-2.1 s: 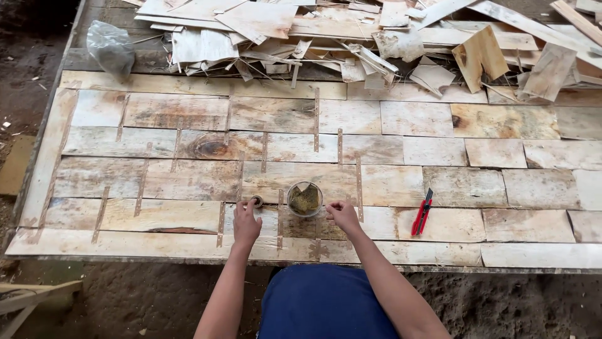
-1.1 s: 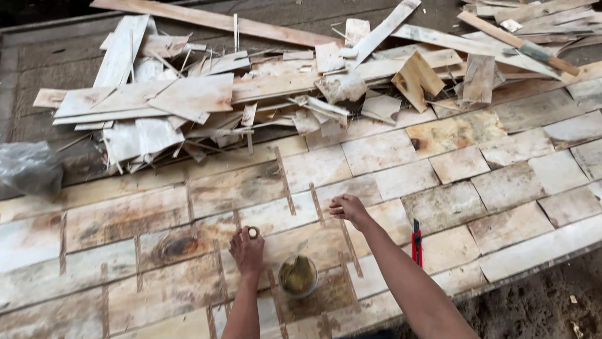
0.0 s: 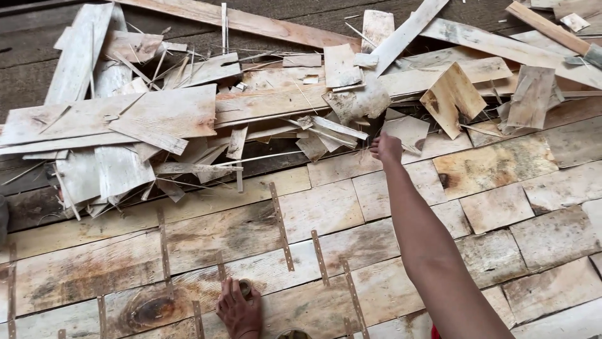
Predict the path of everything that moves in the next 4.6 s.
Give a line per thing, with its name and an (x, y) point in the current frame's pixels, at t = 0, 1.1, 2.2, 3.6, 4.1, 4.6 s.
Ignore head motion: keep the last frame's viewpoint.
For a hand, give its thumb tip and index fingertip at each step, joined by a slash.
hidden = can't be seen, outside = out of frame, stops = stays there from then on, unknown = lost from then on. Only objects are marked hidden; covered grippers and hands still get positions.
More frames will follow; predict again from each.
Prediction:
small roll of brown paper tape: (245, 288) (245, 287) (245, 289) (246, 290) outside outside
left hand: (254, 289)/(236, 279) (254, 289)/(237, 279) (253, 290)/(237, 280) (255, 291)/(239, 280) outside outside
right hand: (383, 131)/(373, 141) (376, 142)/(383, 142) (363, 153)/(368, 149) (377, 229)/(376, 227) outside outside

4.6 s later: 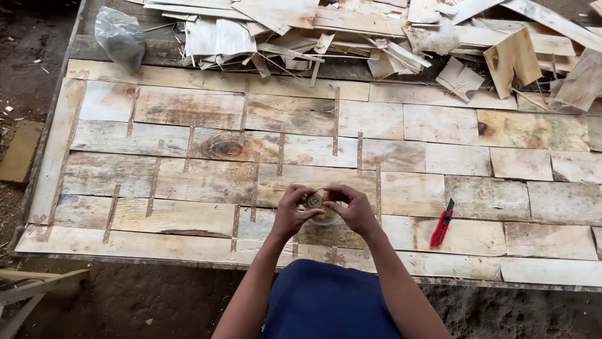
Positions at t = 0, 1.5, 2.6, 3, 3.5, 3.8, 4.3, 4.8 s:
small roll of brown paper tape: (313, 200) (311, 200) (309, 202) (290, 203) (278, 207) hidden hidden hidden
left hand: (323, 210)/(316, 190) (311, 202)/(314, 204) (310, 201)/(314, 192) (288, 197)/(295, 194) (281, 208)/(286, 208) (280, 218)/(283, 219) stops
right hand: (324, 203)/(323, 187) (327, 196)/(331, 184) (314, 203)/(322, 201) (322, 204)/(327, 194) (328, 199)/(324, 196) (321, 227)/(319, 211) (317, 224)/(318, 211) (312, 228)/(315, 214)

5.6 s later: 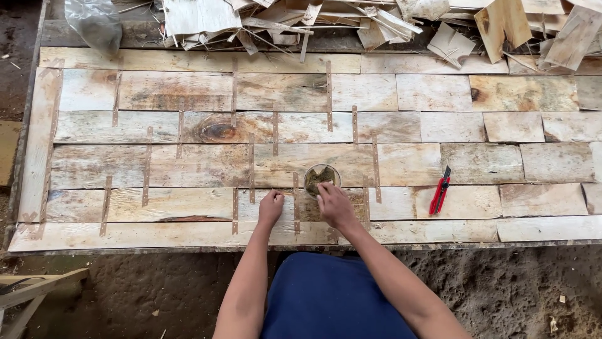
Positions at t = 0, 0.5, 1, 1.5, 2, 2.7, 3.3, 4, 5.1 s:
small roll of brown paper tape: hidden hidden hidden hidden hidden hidden (358, 83) (347, 76) hidden
short strip of brown perforated tape: (325, 184) (324, 184) (323, 184) (324, 182) (351, 146) (373, 75) (362, 54) (362, 59) (364, 55)
left hand: (282, 196)/(286, 197) (282, 196)/(285, 197) (281, 196)/(285, 197) (281, 196)/(284, 197) (276, 186)/(280, 187) (336, 103)/(337, 97) (352, 80)/(350, 63) (351, 81)/(357, 56) (351, 85)/(356, 61)
right hand: (316, 197)/(317, 187) (332, 182)/(334, 178) (330, 184)/(333, 182) (331, 183)/(332, 182) (362, 147)/(361, 148) (384, 76)/(380, 77) (372, 50)/(368, 55) (369, 61)/(366, 65) (372, 68)/(361, 50)

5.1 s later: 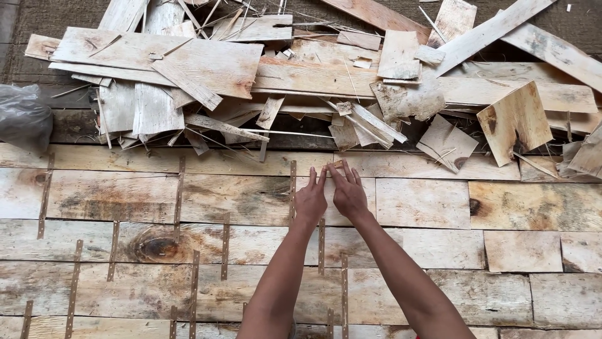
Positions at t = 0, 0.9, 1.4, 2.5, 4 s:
short strip of brown perforated tape: (333, 166) (332, 166) (332, 167) (334, 166) (332, 183)
left hand: (318, 198)/(325, 169) (318, 201)/(326, 169) (320, 199)/(327, 171) (329, 193)/(333, 168) (309, 315)/(314, 285)
right hand: (341, 186)/(328, 165) (339, 188)/(327, 164) (345, 184)/(331, 161) (351, 181)/(337, 164) (337, 307)/(329, 301)

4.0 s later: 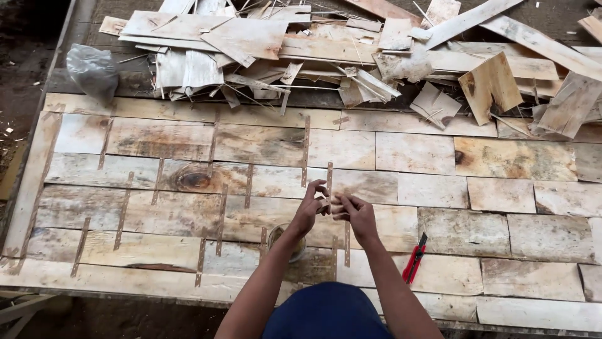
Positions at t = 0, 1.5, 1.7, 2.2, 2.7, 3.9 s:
small roll of brown paper tape: (326, 203) (315, 253) (311, 254) (309, 258) stops
left hand: (320, 203)/(324, 183) (314, 245)/(317, 257) (310, 245)/(312, 258) (306, 256)/(312, 257) stops
right hand: (342, 197)/(336, 196) (326, 246)/(332, 231) (322, 247)/(328, 233) (314, 250)/(319, 237) (309, 258)/(313, 246) (310, 262)/(313, 248)

